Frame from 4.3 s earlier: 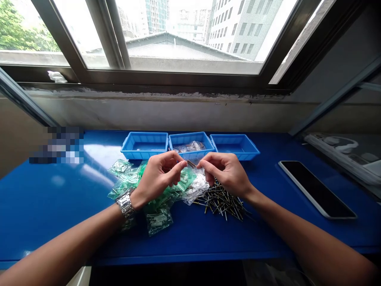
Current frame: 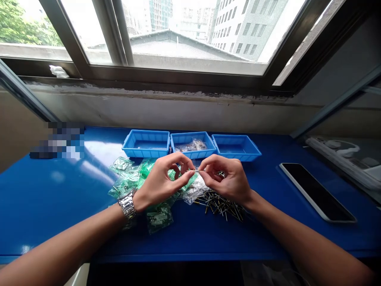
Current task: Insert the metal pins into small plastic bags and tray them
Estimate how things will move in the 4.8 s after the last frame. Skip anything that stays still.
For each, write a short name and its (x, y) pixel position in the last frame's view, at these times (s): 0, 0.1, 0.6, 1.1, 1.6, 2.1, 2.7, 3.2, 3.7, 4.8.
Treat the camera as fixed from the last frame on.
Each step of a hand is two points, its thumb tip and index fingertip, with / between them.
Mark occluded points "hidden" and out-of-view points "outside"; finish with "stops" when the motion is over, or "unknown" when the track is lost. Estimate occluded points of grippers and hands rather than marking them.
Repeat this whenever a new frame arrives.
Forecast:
right hand: (198, 175)/(200, 173) (197, 175)/(198, 173) (191, 179)/(192, 176) (196, 177)/(198, 175) (190, 182)/(190, 178) (197, 176)/(198, 174) (192, 181)/(193, 178) (199, 172)/(200, 171) (199, 174)/(200, 173) (204, 168)/(205, 167)

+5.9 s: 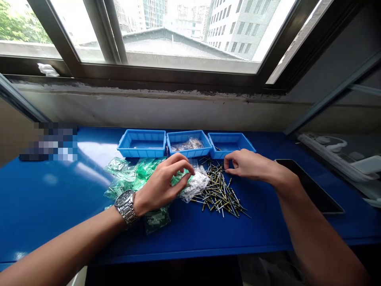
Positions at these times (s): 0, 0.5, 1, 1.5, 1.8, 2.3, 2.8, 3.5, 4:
thin metal pin: hidden (215, 160) (193, 166) (191, 167) (189, 167) (192, 171) (189, 168) (191, 167) (193, 167)
left hand: (191, 173)/(194, 176) (189, 171)/(193, 173) (191, 170)/(191, 166) (192, 171)/(192, 168) (191, 170)/(191, 168) (194, 174)/(194, 172) (190, 170)/(189, 167) stops
right hand: (226, 172)/(228, 173) (218, 161)/(221, 163) (196, 169)/(197, 168) (190, 176)/(190, 173) (188, 176)/(189, 173) (193, 173)/(194, 172) (191, 173)/(191, 171) (195, 170)/(195, 167) (195, 169)/(197, 169)

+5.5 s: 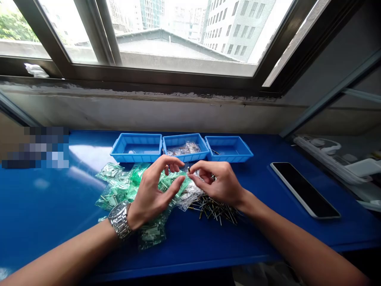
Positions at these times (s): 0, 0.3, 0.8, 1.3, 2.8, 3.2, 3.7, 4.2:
thin metal pin: (189, 169) (221, 139) hidden hidden hidden hidden hidden hidden
small clear plastic bag with metal pins: hidden hidden hidden (193, 176) (185, 170) (186, 166) (185, 164) (185, 170)
left hand: (185, 175)/(185, 168) (181, 174)/(185, 176) (180, 174)/(185, 178) (182, 175)/(186, 179) (184, 169)/(183, 172) (181, 169)/(183, 166) (180, 168)/(183, 163) (182, 169)/(182, 169)
right hand: (189, 177)/(190, 176) (221, 145)/(223, 146) (214, 154)/(218, 160) (195, 176)/(202, 180) (190, 173)/(191, 175) (193, 169)/(189, 163) (194, 170)/(190, 158) (192, 170)/(191, 171)

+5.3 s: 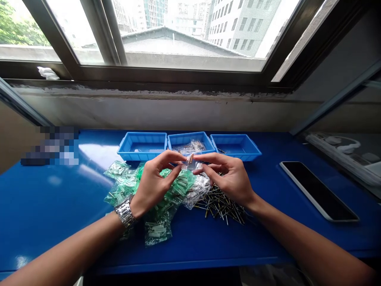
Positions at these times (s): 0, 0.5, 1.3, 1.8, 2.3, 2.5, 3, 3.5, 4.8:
small clear plastic bag with metal pins: hidden hidden hidden (201, 174) (194, 161) (192, 162) (191, 167) (190, 164) (191, 168)
left hand: (185, 165)/(187, 160) (188, 166)/(186, 170) (183, 163)/(186, 165) (183, 164)/(187, 167) (189, 165)/(190, 168) (189, 165)/(188, 171) (188, 166)/(187, 169) (186, 167)/(187, 163) (189, 165)/(185, 171)
right hand: (200, 166)/(194, 158) (198, 169)/(196, 170) (202, 171)/(211, 178) (204, 177)/(213, 183) (206, 159)/(209, 163) (203, 160)/(206, 164) (197, 169)/(197, 170) (200, 167)/(194, 161) (199, 169)/(201, 177)

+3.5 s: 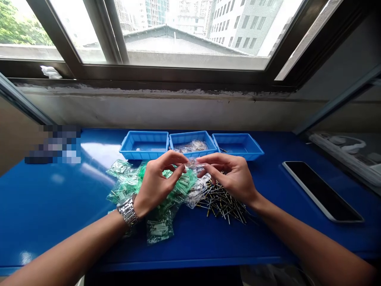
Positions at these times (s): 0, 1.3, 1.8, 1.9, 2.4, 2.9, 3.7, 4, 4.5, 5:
small clear plastic bag with metal pins: hidden hidden hidden hidden hidden hidden hidden (199, 169) (201, 162) (193, 159)
left hand: (189, 166)/(190, 162) (191, 164)/(187, 171) (191, 165)/(189, 167) (190, 165)/(189, 163) (188, 166)/(189, 159) (187, 159)/(187, 169) (184, 159)/(187, 170) (186, 162)/(188, 173) (187, 163)/(188, 171) (192, 166)/(192, 170)
right hand: (202, 166)/(196, 161) (201, 168)/(203, 177) (201, 166)/(195, 164) (202, 165)/(196, 160) (204, 165)/(197, 156) (204, 163)/(202, 172) (205, 166)/(207, 170) (200, 168)/(205, 171) (205, 160)/(209, 164) (206, 164)/(208, 167)

